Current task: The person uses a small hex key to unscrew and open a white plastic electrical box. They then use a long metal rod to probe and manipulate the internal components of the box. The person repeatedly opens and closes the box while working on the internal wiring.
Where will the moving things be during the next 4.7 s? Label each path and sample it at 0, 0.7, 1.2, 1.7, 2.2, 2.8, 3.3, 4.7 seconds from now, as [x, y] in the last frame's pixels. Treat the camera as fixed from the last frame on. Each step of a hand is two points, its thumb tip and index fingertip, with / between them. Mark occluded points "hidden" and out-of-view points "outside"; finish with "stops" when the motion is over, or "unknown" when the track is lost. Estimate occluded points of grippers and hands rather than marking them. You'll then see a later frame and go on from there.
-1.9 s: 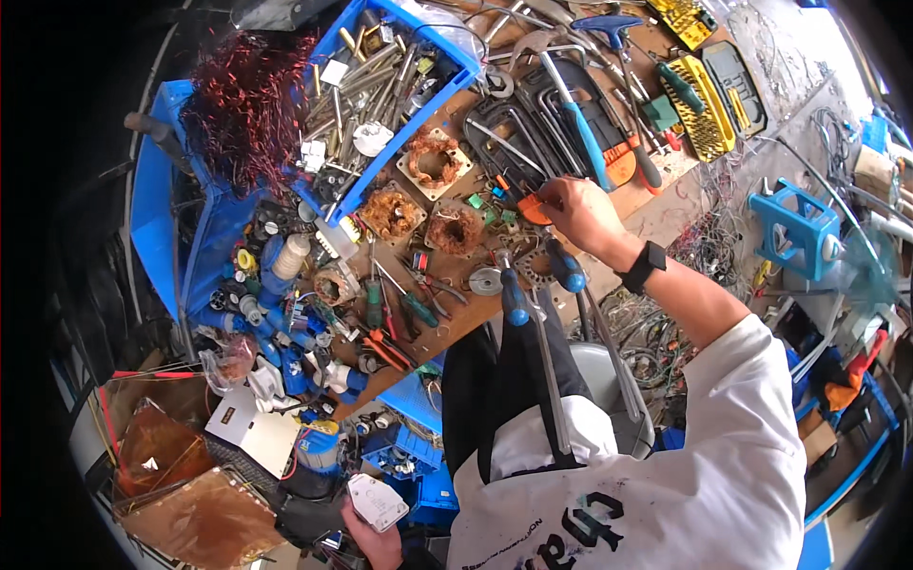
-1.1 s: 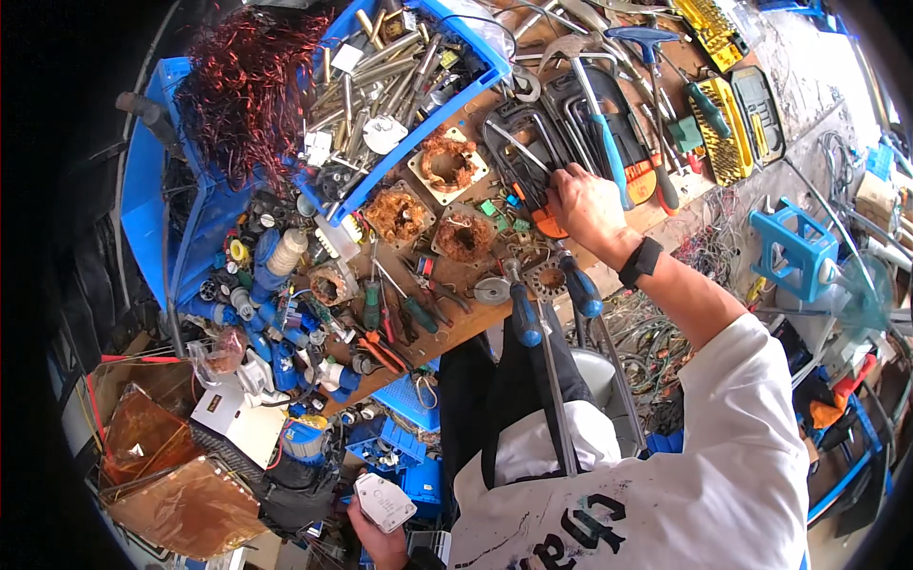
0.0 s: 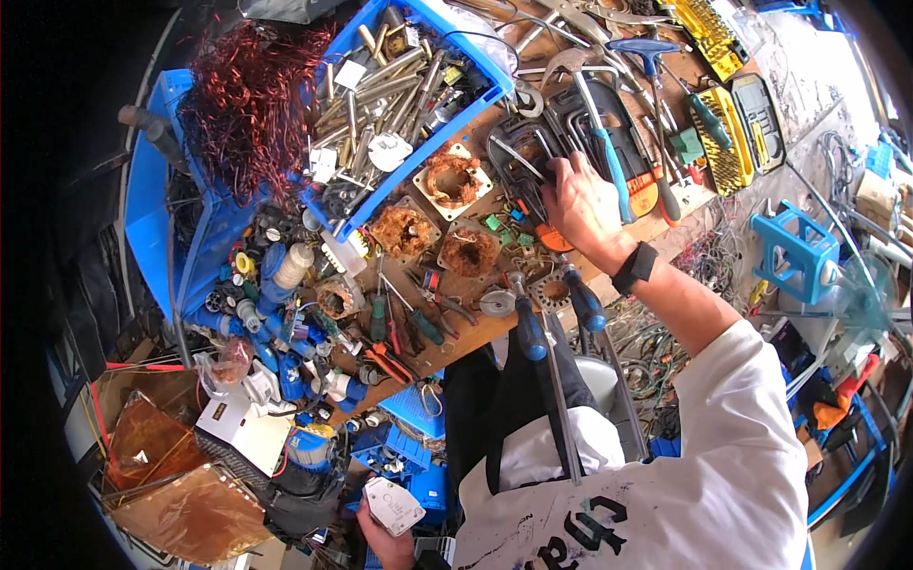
white plastic electrical box: [392, 506] [394, 504] [396, 503] [395, 499] [389, 501] [393, 503] [394, 504] outside
claw hammer with light blue handle: [596, 125] [596, 125] [596, 125] [596, 125] [598, 124] [615, 111] [634, 136] [634, 136]
left hand: [397, 506]/[367, 490] [359, 501]/[369, 483] [360, 498]/[371, 481] [360, 494]/[370, 472] [354, 497]/[365, 475] [359, 498]/[370, 476] [361, 501]/[372, 479] outside/[297, 546]
right hand: [552, 188]/[557, 167] [547, 184]/[559, 171] [556, 181]/[563, 154] [559, 186]/[559, 158] [615, 200]/[630, 173] [614, 164]/[613, 144] [605, 148]/[601, 137] outside

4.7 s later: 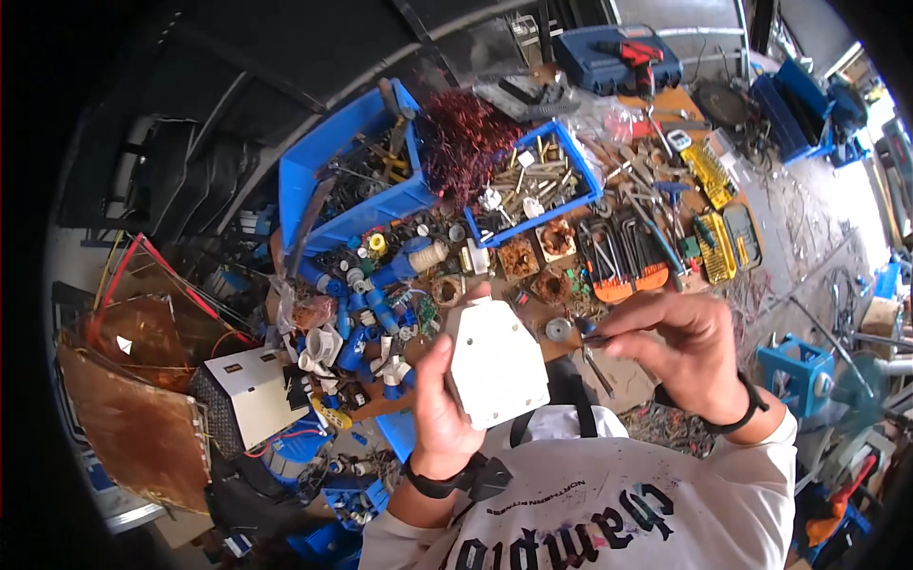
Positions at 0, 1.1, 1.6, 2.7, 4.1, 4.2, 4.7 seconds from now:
white plastic electrical box: [495, 363] [378, 461] [409, 480] [411, 489] [391, 470] [394, 462] [454, 393]
small black hex key: [595, 365] [374, 479] [389, 562] outside [332, 524] [332, 523] hidden
left hand: [431, 336]/[476, 293] [349, 465]/[357, 387] [343, 469]/[386, 390] [342, 469]/[384, 397] [340, 448]/[379, 382] [338, 449]/[376, 382] [406, 363]/[443, 327]
right hand: [610, 347]/[606, 331] [396, 493]/[384, 491] [412, 567]/[390, 569] outside [389, 512]/[348, 514] [379, 516]/[351, 515] [525, 374]/[517, 356]

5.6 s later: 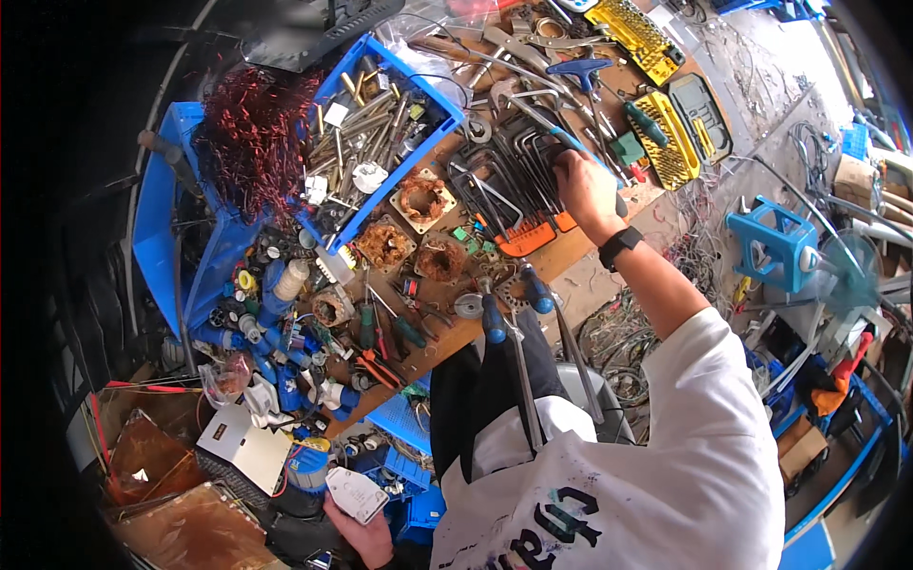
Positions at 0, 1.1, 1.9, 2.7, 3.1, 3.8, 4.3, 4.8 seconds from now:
white plastic electrical box: [355, 494] [347, 495] outside outside stops
small black hex key: hidden [583, 322] outside outside outside outside outside outside
left hand: [328, 497]/[331, 479] [292, 499]/[296, 449] outside outside outside outside outside outside
right hand: [559, 168]/[564, 163] [585, 326]/[590, 326] outside outside outside outside stops

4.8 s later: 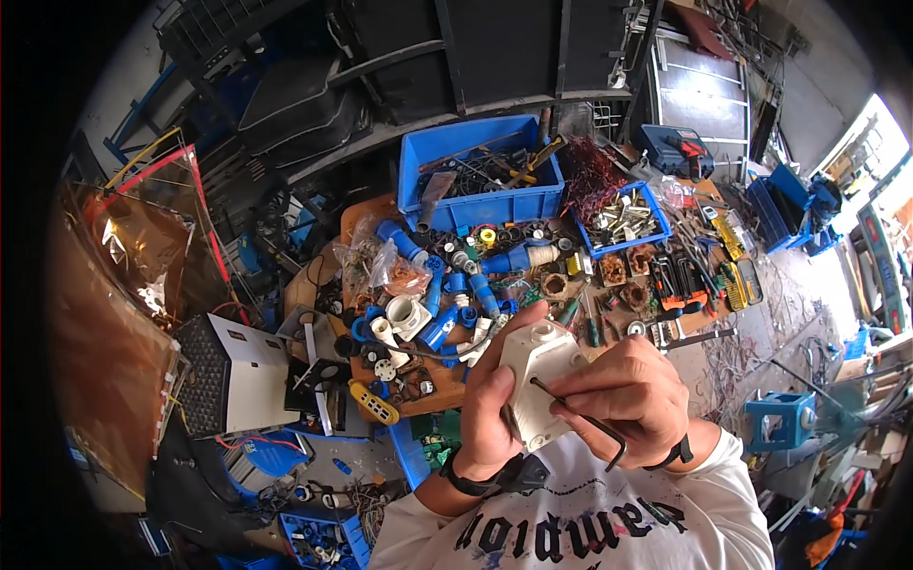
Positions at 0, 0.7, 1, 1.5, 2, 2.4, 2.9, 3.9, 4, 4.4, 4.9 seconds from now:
white plastic electrical box: [539, 382] [506, 341] [501, 341] [510, 352] [512, 348] [511, 353] [518, 366] [543, 387] [545, 384] [544, 369] [591, 322]
small black hex key: [585, 416] [621, 335] [590, 351] [601, 360] [580, 379] [578, 380] [603, 351] [618, 344] [617, 341] [638, 333] [721, 307]
left hand: [500, 369]/[536, 305] [456, 326]/[508, 295] [460, 318]/[519, 300] [486, 323]/[544, 308] [480, 322]/[539, 300] [475, 328]/[532, 306] [488, 329]/[563, 315] [520, 341]/[587, 340] [521, 342]/[586, 335] [518, 337]/[575, 325] [559, 302]/[612, 291]
right hand: [556, 410]/[569, 405] [603, 355]/[605, 341] [592, 371]/[578, 352] [596, 375]/[598, 361] [571, 381]/[551, 361] [562, 387]/[543, 363] [605, 360]/[589, 342] [615, 368]/[606, 323] [619, 362]/[611, 319] [640, 348]/[630, 326] [723, 312]/[711, 306]

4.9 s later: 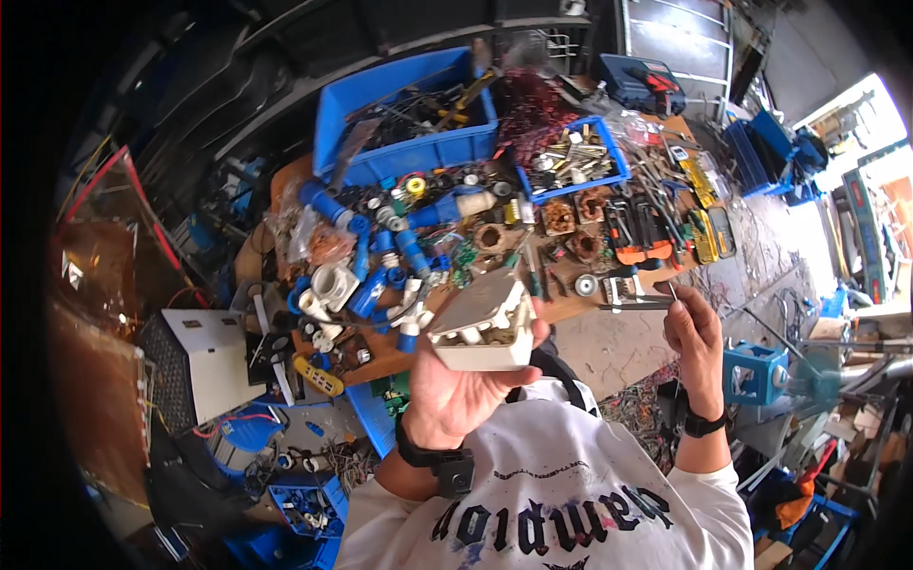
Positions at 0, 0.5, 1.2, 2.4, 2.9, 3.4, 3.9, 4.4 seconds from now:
white plastic electrical box: [482, 322] [499, 283] [476, 371] [375, 378] [332, 394] hidden hidden hidden
small black hex key: [673, 292] [694, 250] hidden hidden hidden hidden hidden hidden
left hand: [441, 297]/[511, 281] [472, 276]/[502, 254] [457, 369]/[467, 345] [348, 385]/[365, 362] [334, 400]/[319, 400] [329, 436]/[342, 421] [328, 423]/[343, 408] [328, 414]/[342, 398]
right hand: [676, 301]/[662, 288] [700, 250]/[693, 253] [647, 246]/[647, 243] [559, 155]/[556, 150] [458, 131]/[460, 128] [441, 155]/[442, 156] [441, 162]/[442, 167] [465, 133]/[467, 132]

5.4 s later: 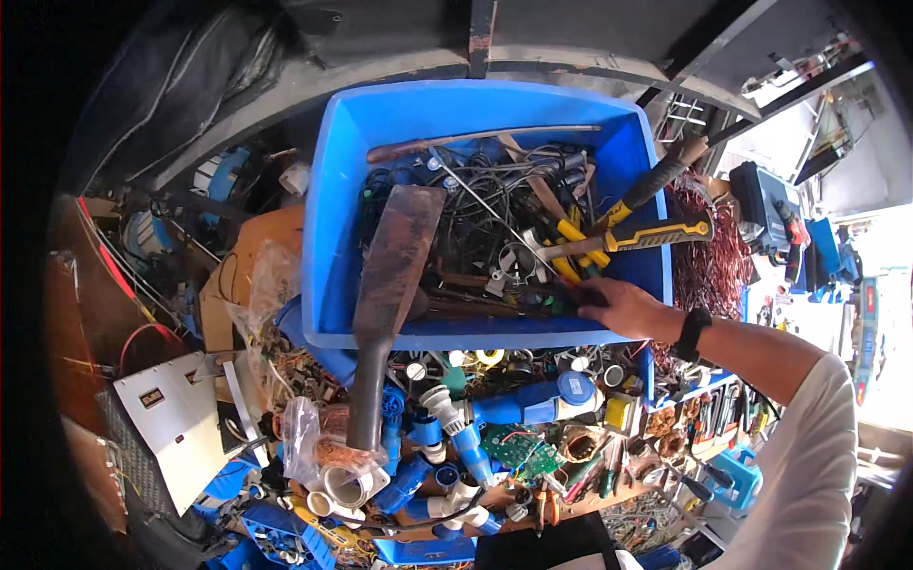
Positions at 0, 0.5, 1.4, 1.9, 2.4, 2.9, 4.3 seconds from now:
long metal rod screwdriver: [502, 222] [511, 224] [519, 216] [691, 294] outside outside hidden
right hand: [582, 312]/[581, 285] [594, 306]/[568, 286] [567, 285]/[565, 277] [707, 395]/[707, 374] outside outside unknown

